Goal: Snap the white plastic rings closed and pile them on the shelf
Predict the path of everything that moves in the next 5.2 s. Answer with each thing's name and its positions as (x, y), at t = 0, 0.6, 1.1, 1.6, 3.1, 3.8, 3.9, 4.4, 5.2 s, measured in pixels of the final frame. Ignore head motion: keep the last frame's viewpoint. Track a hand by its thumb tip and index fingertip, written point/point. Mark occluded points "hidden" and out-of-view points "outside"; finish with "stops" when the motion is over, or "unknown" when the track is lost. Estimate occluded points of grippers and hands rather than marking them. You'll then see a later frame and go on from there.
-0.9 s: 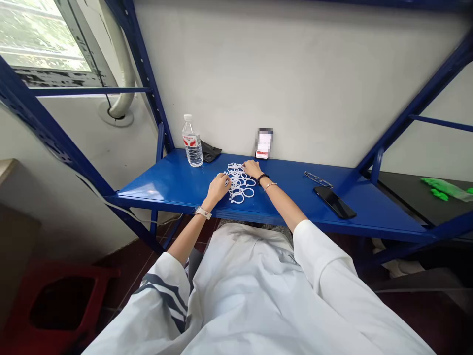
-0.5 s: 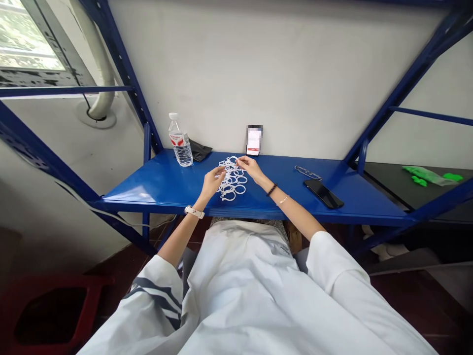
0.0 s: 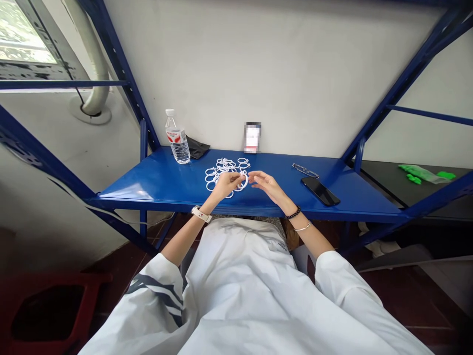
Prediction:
white plastic ring: (242, 181) (249, 184) (248, 182) (266, 177) (285, 180) stops
left hand: (248, 176)/(240, 186) (259, 190)/(255, 179) (258, 186)/(254, 180) (243, 188)/(243, 176) (248, 175)/(247, 171) (254, 185)/(254, 174) (254, 184)/(253, 174) (254, 183)/(252, 175) (243, 182)/(243, 170)
right hand: (253, 177)/(247, 175) (255, 177)/(255, 178) (255, 177)/(259, 181) (263, 171)/(266, 173) (253, 178)/(251, 178) (253, 180)/(249, 183) (253, 180)/(248, 181) (250, 181)/(247, 181) (265, 174)/(263, 175)

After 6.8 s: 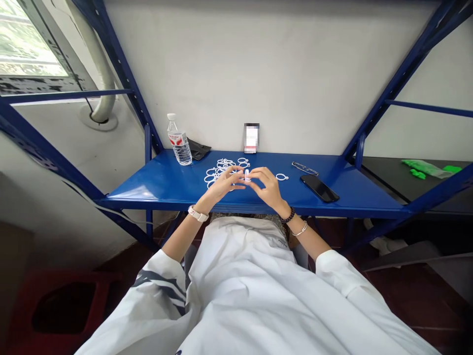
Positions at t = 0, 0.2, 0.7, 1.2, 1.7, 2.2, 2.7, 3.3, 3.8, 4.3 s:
white plastic ring: (246, 177) (249, 177) (246, 181) (244, 183) (244, 182) (272, 173) (274, 175) hidden hidden hidden
left hand: (245, 172)/(244, 171) (254, 190)/(253, 170) (255, 191)/(250, 176) (254, 191)/(250, 179) (252, 187)/(248, 177) (230, 190)/(230, 188) (231, 186)/(233, 189) (244, 178)/(242, 177) (246, 175)/(245, 177) (248, 177)/(246, 178)
right hand: (246, 180)/(244, 180) (249, 177)/(252, 178) (253, 177)/(251, 178) (253, 177)/(251, 181) (248, 178)/(249, 177) (274, 169)/(273, 170) (275, 173)/(274, 173) (249, 183)/(246, 179) (244, 182)/(244, 180) (246, 181)/(243, 181)

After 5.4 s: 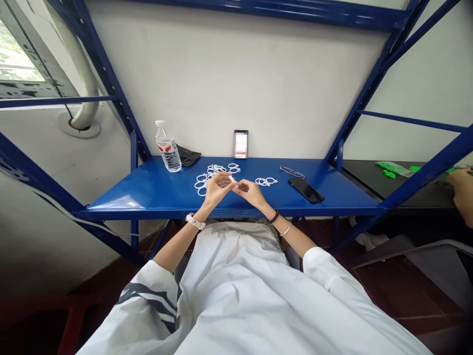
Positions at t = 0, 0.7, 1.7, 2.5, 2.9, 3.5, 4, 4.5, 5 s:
white plastic ring: (232, 180) (233, 182) (266, 175) (263, 181) hidden hidden hidden hidden hidden
white plastic ring: hidden hidden hidden (215, 183) (215, 182) (213, 179) (212, 175) (212, 175) (224, 173)
left hand: (238, 183)/(232, 176) (240, 184)/(231, 180) (217, 188)/(215, 188) (215, 186)/(216, 188) (218, 182)/(219, 184) (215, 178)/(216, 180) (213, 175)/(213, 177) (214, 175)/(212, 178) (223, 175)/(222, 178)
right hand: (230, 189)/(235, 190) (230, 189)/(239, 191) (264, 172)/(263, 174) (265, 177)/(264, 176) (263, 178)/(261, 178) (246, 155)/(245, 146) (242, 158)/(243, 147) (235, 166)/(232, 156) (227, 171)/(224, 172)

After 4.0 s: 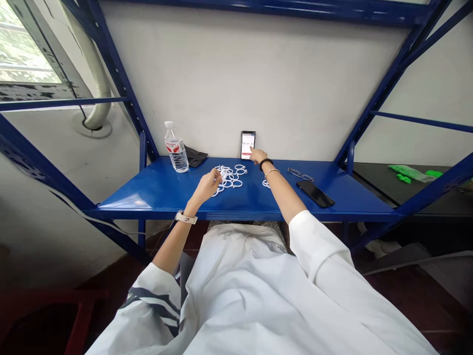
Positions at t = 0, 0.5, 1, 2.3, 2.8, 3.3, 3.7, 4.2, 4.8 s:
white plastic ring: (220, 177) (219, 177) (233, 174) (231, 182) (229, 185) (241, 183) (253, 180) (268, 181) hidden
white plastic ring: hidden hidden hidden hidden hidden hidden hidden (238, 185) (254, 183)
left hand: (221, 176)/(220, 179) (222, 177)/(220, 179) (232, 177)/(230, 180) (240, 186)/(239, 175) (231, 191)/(235, 184) (243, 184)/(242, 183) (244, 190)/(242, 185) (237, 192)/(240, 190) (249, 190)/(254, 182)
right hand: (249, 159)/(250, 148) (242, 168)/(239, 158) (235, 173)/(232, 174) (358, 161)/(339, 156) unknown

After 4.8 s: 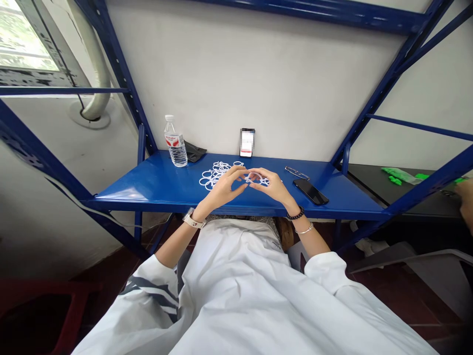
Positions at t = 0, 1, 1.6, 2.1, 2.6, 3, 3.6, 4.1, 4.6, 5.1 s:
white plastic ring: (252, 177) (273, 167) hidden hidden hidden hidden hidden hidden hidden hidden
white plastic ring: hidden hidden (216, 178) (243, 179) (249, 178) (248, 183) (241, 189) (243, 192) (277, 185) (273, 188)
left hand: (247, 184)/(253, 176) (230, 178)/(228, 178) (212, 181)/(211, 185) (237, 183)/(233, 184) (244, 187)/(240, 187) (249, 192)/(251, 176) (250, 199)/(251, 185) (251, 199)/(251, 185) (222, 187)/(220, 182) (221, 180)/(221, 183)
right hand: (248, 184)/(246, 172) (264, 171)/(266, 164) (264, 175)/(263, 172) (247, 178)/(245, 177) (248, 178)/(248, 180) (252, 180)/(250, 182) (252, 186)/(250, 188) (251, 184)/(251, 188) (274, 172)/(275, 177) (273, 172)/(273, 180)

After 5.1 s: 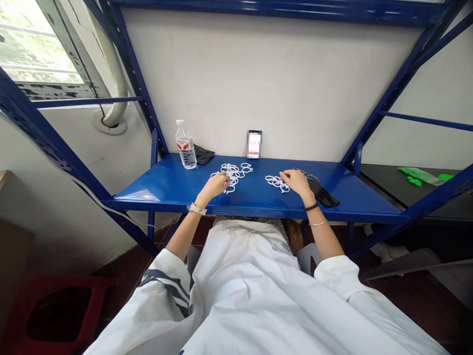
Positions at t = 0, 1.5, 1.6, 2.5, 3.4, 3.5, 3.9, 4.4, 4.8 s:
white plastic ring: hidden (251, 192) (251, 193) (276, 180) hidden hidden hidden hidden hidden
white plastic ring: hidden hidden hidden hidden (240, 197) (245, 203) (243, 197) (263, 181) (256, 186)
white plastic ring: hidden hidden hidden hidden (241, 191) (241, 194) (238, 188) (225, 178) hidden
left hand: (229, 182)/(229, 184) (257, 200)/(257, 183) (257, 201)/(258, 184) (240, 188)/(239, 179) (235, 190)/(236, 195) (238, 190)/(239, 194) (235, 185)/(238, 188) (233, 182)/(233, 175) (259, 195)/(261, 178)
right hand: (281, 173)/(281, 182) (265, 188)/(261, 189) (266, 189)/(261, 190) (274, 173)/(275, 176) (268, 180)/(267, 180) (260, 186)/(257, 182) (246, 193)/(245, 194) (257, 178)/(260, 182) (250, 185)/(252, 188)

